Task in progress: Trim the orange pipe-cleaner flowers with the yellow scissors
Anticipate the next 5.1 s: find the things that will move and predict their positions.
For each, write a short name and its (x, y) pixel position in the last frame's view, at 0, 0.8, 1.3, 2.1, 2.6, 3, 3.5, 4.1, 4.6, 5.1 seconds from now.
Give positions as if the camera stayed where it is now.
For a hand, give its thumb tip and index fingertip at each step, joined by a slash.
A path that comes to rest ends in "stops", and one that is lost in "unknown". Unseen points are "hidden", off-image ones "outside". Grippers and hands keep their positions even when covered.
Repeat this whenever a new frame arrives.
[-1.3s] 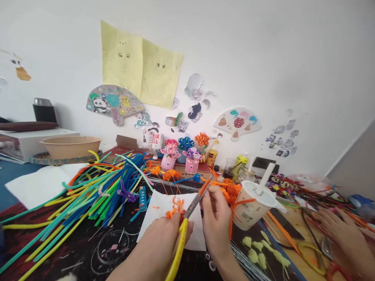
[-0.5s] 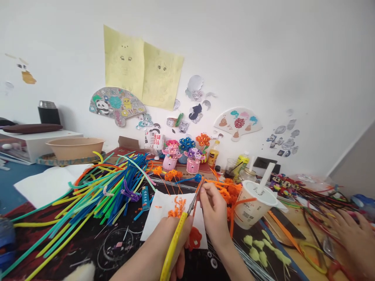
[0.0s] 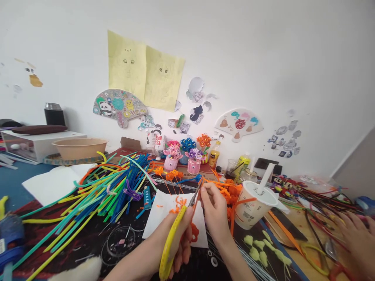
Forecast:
scissors with yellow and red handles: (185, 209) (184, 206) (184, 204) (174, 201) (199, 188) (182, 175) (176, 174) (172, 174) (167, 170) hidden
orange pipe-cleaner flower: (194, 231) (204, 215) (203, 215) (202, 221) (202, 199) (191, 209) (189, 205) (192, 208) (190, 207) (199, 188)
left hand: (189, 206)/(194, 235) (180, 192)/(207, 221) (177, 189)/(200, 220) (175, 215)/(165, 211) (205, 200)/(198, 198) (198, 185)/(186, 183) (192, 178)/(183, 179) (188, 181)/(181, 183) (185, 175)/(178, 182) unknown
right hand: (203, 187)/(201, 196) (216, 182)/(215, 192) (217, 182)/(216, 191) (214, 182)/(213, 190) (206, 185)/(203, 188) (194, 192)/(182, 197) (187, 209)/(182, 201) (186, 222)/(182, 209) (191, 210)/(179, 207) (195, 192)/(195, 185)

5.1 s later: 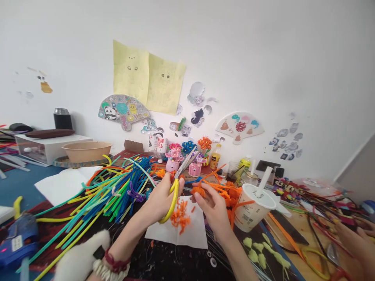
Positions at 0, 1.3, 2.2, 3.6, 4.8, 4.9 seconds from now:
orange pipe-cleaner flower: (199, 190) (210, 190) (207, 189) (205, 191) stops
right hand: (195, 193)/(195, 187) (201, 192)/(200, 187) (200, 193)/(203, 184) (200, 195)/(201, 186) (201, 194)/(200, 190) (201, 194)/(201, 190)

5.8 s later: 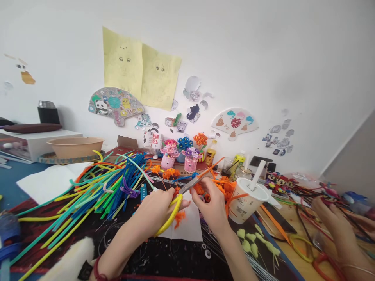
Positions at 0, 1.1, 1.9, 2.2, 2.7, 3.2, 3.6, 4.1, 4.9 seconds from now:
scissors with yellow and red handles: (179, 194) (180, 193) (181, 196) (181, 196) (181, 195) (182, 196) (184, 198) stops
orange pipe-cleaner flower: (200, 187) (199, 187) (205, 192) (204, 191) (204, 190) (197, 193) (198, 198) stops
left hand: (186, 199)/(173, 209) (185, 197)/(173, 206) (185, 204)/(175, 208) (185, 203)/(174, 207) (187, 202)/(175, 208) (189, 203)/(179, 209) (191, 206)/(182, 215) (193, 208)/(184, 215) (194, 207)/(185, 214)
right hand: (194, 191)/(193, 187) (193, 192)/(192, 189) (196, 188)/(194, 193) (196, 190)/(194, 194) (198, 190)/(196, 193) (206, 182)/(202, 184) (206, 183)/(204, 189) (205, 184)/(204, 189) (201, 186)/(201, 191)

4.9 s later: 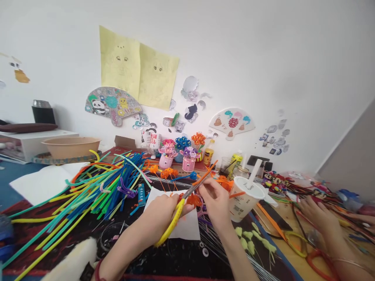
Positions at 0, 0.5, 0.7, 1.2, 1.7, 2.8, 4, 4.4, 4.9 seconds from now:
orange pipe-cleaner flower: (194, 199) (192, 200) (191, 200) (189, 201) (190, 205) (189, 211) (185, 214) stops
right hand: (199, 184)/(198, 190) (195, 185)/(194, 191) (195, 185)/(194, 190) (197, 184)/(196, 187) (199, 184)/(198, 187) (196, 187)/(197, 192) (193, 190)/(194, 194) (192, 190)/(193, 193) (197, 184)/(197, 190)

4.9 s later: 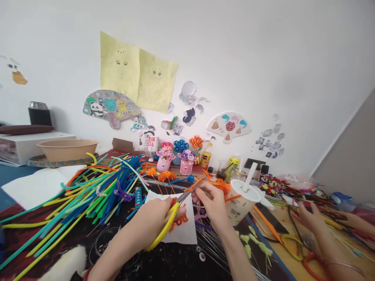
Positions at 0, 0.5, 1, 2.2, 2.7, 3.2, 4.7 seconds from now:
orange pipe-cleaner flower: (180, 218) (181, 215) (181, 219) (181, 221) (179, 222) (180, 224) (182, 227)
left hand: (186, 210)/(177, 217) (186, 209)/(177, 216) (188, 210)/(179, 218) (191, 208)/(180, 224) (187, 212)/(179, 226) (185, 211)/(176, 226) (193, 209)/(179, 221)
right hand: (195, 187)/(194, 193) (192, 189)/(191, 195) (193, 189)/(192, 198) (191, 192)/(189, 198) (189, 191)/(188, 200) (189, 193)/(189, 201) (189, 195)/(189, 203)

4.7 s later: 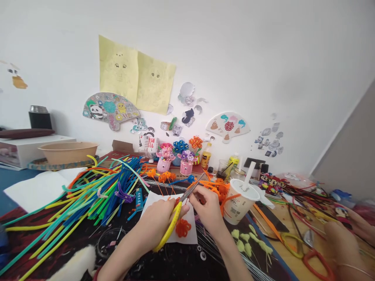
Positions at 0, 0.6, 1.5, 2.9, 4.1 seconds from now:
scissors with yellow and red handles: (180, 201) (170, 213) (165, 201) (172, 166) (145, 176)
orange pipe-cleaner flower: (183, 226) (188, 219) (202, 226) (198, 223) (215, 185)
left hand: (193, 209)/(179, 221) (167, 202)/(181, 235) (187, 215)/(183, 229) (194, 186)/(181, 178) (176, 189)/(162, 187)
right hand: (190, 195)/(189, 202) (198, 186)/(197, 194) (196, 187)/(195, 193) (192, 195)/(189, 201) (201, 190)/(197, 180)

